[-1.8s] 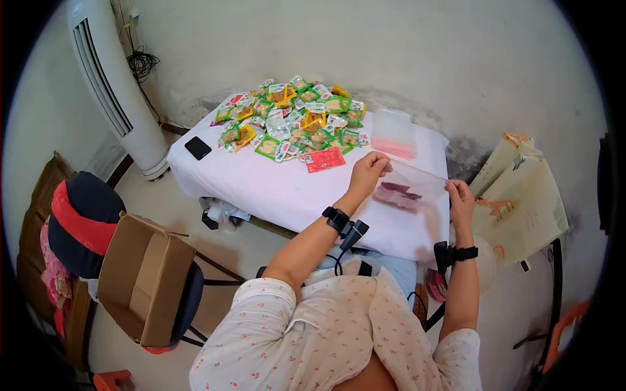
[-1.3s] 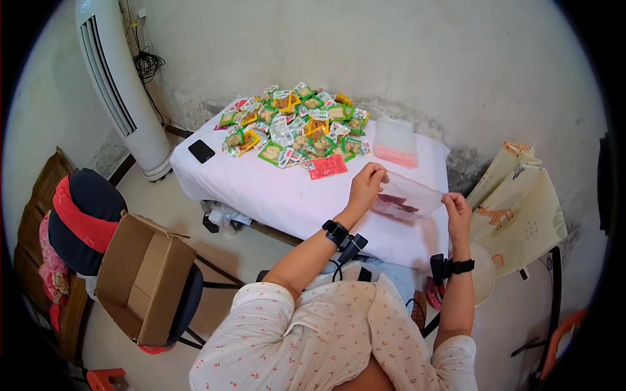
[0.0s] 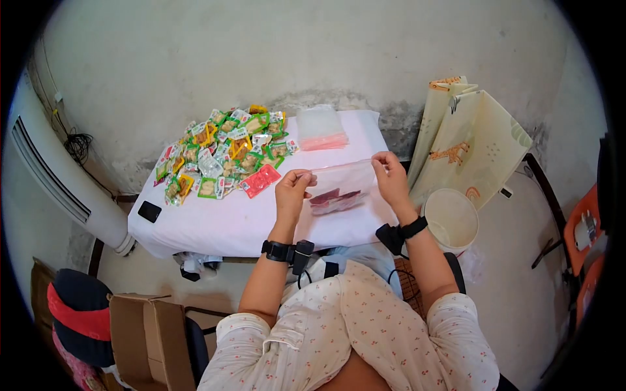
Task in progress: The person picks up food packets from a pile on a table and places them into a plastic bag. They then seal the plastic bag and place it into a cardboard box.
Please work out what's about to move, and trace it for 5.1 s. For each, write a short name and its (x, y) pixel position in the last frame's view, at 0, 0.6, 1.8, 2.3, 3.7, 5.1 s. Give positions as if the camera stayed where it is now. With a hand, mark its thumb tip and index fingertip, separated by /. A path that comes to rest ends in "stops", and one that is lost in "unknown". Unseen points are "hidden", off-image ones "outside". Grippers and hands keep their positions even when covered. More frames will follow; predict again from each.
clear zip bag of red packets: (338, 194) (330, 197) (335, 194) (337, 193) (353, 201) (353, 225)
left hand: (308, 172)/(310, 170) (308, 171)/(311, 169) (310, 172)/(311, 171) (310, 172)/(312, 172) (354, 180)/(351, 179) (358, 208)/(356, 204)
right hand: (372, 160)/(372, 157) (318, 171)/(320, 170) (342, 171)/(345, 170) (367, 168)/(369, 166) (364, 176)/(363, 174) (365, 205)/(366, 203)

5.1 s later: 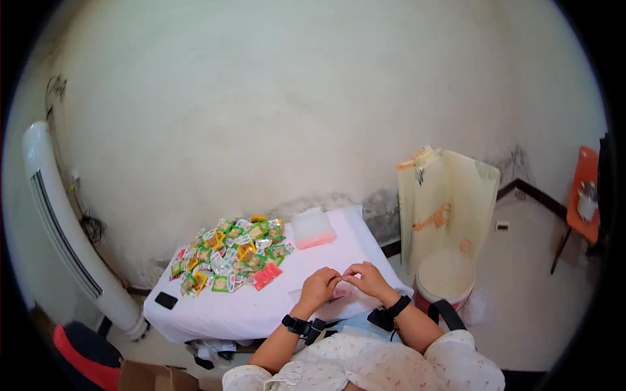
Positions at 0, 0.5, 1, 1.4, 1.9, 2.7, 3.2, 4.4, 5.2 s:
clear zip bag of red packets: (338, 292) (345, 293) (344, 293) (331, 301) (326, 285) (327, 277) (330, 278) (168, 311) (147, 379)
left hand: (340, 279)/(339, 276) (344, 280)/(342, 278) (341, 282)/(339, 280) (313, 295)/(312, 293) (293, 274)/(291, 273) (298, 293)/(298, 292) (333, 302)/(337, 284) (157, 313)/(163, 304) (140, 379)/(141, 382)
right hand: (345, 276)/(346, 274) (350, 280)/(351, 279) (348, 282)/(348, 281) (350, 285)/(350, 285) (342, 258)/(344, 259) (348, 284)/(349, 286) (347, 275)/(348, 278) (331, 276)/(332, 279) (288, 292)/(289, 294)

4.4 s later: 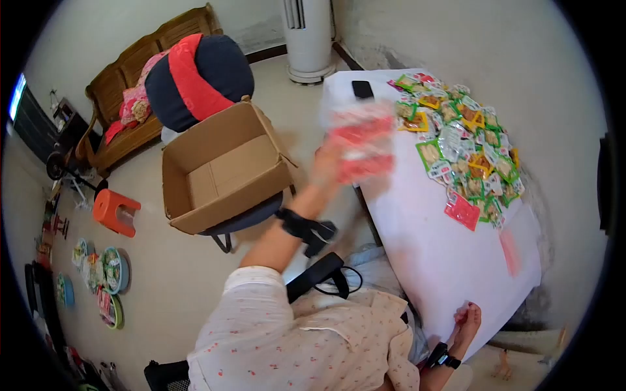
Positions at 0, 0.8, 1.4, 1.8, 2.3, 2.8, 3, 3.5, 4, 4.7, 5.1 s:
clear zip bag of red packets: (363, 142) (251, 133) (248, 129) (248, 128) (245, 132) (248, 130) (247, 129) (246, 131) (247, 129) (319, 137) (308, 133)
open cardboard box: (225, 168) (225, 168) (225, 168) (225, 168) (225, 168) (225, 168) (225, 168) (225, 168) (225, 168) (300, 184) (299, 186)
dark blue chair with red band: (199, 83) (199, 83) (199, 83) (199, 83) (199, 83) (199, 83) (199, 83) (199, 83) (209, 77) (259, 76) (255, 79)
left hand: (347, 133)/(367, 124) (244, 129)/(241, 130) (239, 118)/(238, 110) (237, 122)/(235, 116) (236, 118)/(235, 118) (235, 117)/(234, 115) (235, 117)/(234, 114) (234, 123)/(231, 119) (237, 124)/(233, 118) (306, 131)/(304, 123) (268, 127)/(266, 115)
right hand: (474, 302)/(470, 302) (453, 255)/(450, 255) (452, 257)/(449, 257) (452, 258)/(449, 258) (451, 256)/(448, 257) (432, 248)/(436, 240) (335, 210)/(329, 185) (278, 210)/(289, 210) (273, 198)/(280, 200) (349, 217)/(349, 215) (350, 215)/(347, 213)

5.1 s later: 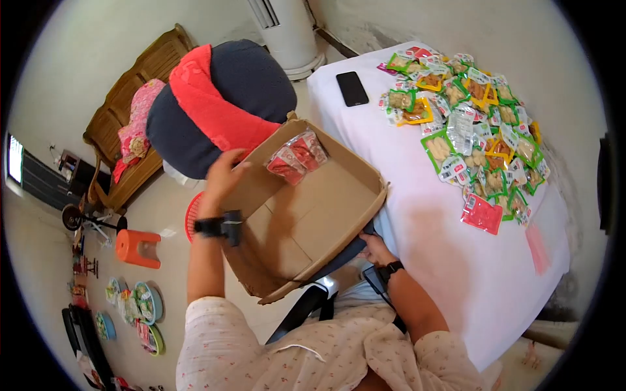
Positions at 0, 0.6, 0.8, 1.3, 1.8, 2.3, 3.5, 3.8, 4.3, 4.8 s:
clear zip bag of red packets: (297, 156) (297, 156) (297, 156) (297, 156) (297, 156) (305, 147) (304, 142) (296, 143) stops
open cardboard box: (298, 207) (301, 209) (299, 207) (291, 204) (281, 188) stops
left hand: (243, 162)/(239, 148) (274, 270)/(277, 266) (267, 267)/(271, 264) (205, 200)/(198, 190) (207, 188)/(203, 170) (294, 144)/(292, 140) (286, 136)/(283, 126) (275, 152)/(268, 145) (275, 144)/(269, 139) (274, 147)/(264, 137)
right hand: (357, 230)/(355, 227) (358, 231)/(357, 228) (353, 237)/(353, 230) (350, 228)/(362, 221) (350, 216)/(368, 189) (351, 215)/(367, 188) (353, 219)/(367, 193) stops

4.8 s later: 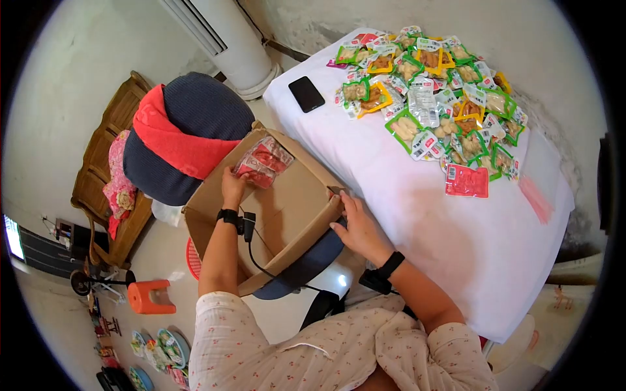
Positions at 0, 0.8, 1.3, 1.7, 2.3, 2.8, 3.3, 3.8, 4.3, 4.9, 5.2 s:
red snack packet: (467, 181) (467, 181) (467, 181) (467, 181) (464, 182) (459, 195) (455, 202) stops
red snack packet: hidden hidden hidden hidden hidden hidden (437, 79) (422, 79) (456, 105) (456, 153) (456, 153)
left hand: (246, 171)/(234, 164) (366, 132)/(370, 121) (485, 224)/(487, 221) (483, 221)/(486, 218) (475, 211)/(474, 209) (433, 109)/(426, 100) (413, 93)/(396, 76) (409, 89)/(397, 75) (403, 91)/(397, 78) (404, 84)/(398, 76) (406, 85)/(399, 75)
right hand: (334, 224)/(344, 192) (440, 235)/(448, 212) (545, 232)/(548, 226) (543, 196)/(544, 191) (474, 198)/(484, 173) (469, 205)/(474, 191) (452, 110)/(452, 101) (424, 84)/(427, 83) (478, 101)/(479, 104) (460, 86)/(460, 85) (382, 31)/(382, 24)

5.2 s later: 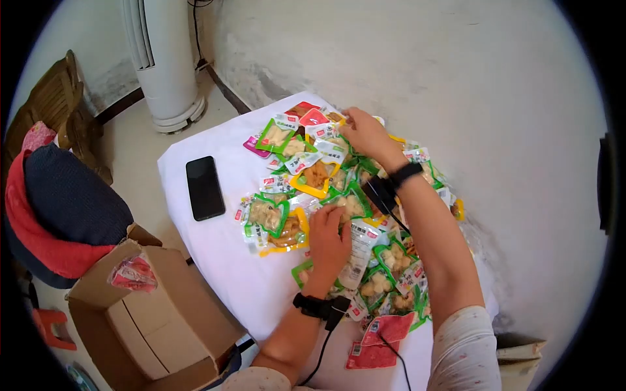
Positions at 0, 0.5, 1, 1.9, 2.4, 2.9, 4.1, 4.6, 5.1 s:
red snack packet: (314, 118) (310, 125) (346, 116) (394, 315) stops
red snack packet: hidden hidden (317, 125) (317, 125) (313, 125) (316, 122) (393, 293) stops
dark red snack packet: (301, 109) (301, 109) (301, 109) (301, 109) (301, 109) (301, 109) (301, 109) (303, 108) (306, 127)
yellow snack packet: (335, 119) (335, 119) (336, 139) (359, 174) stops
right hand: (340, 128)/(344, 115) (315, 129)/(322, 113) (343, 115)/(347, 123) (413, 230)/(411, 232) (315, 124)/(324, 117) (323, 125)/(327, 120) (314, 117)/(308, 104) (305, 124)/(302, 120) (336, 140)/(340, 138)

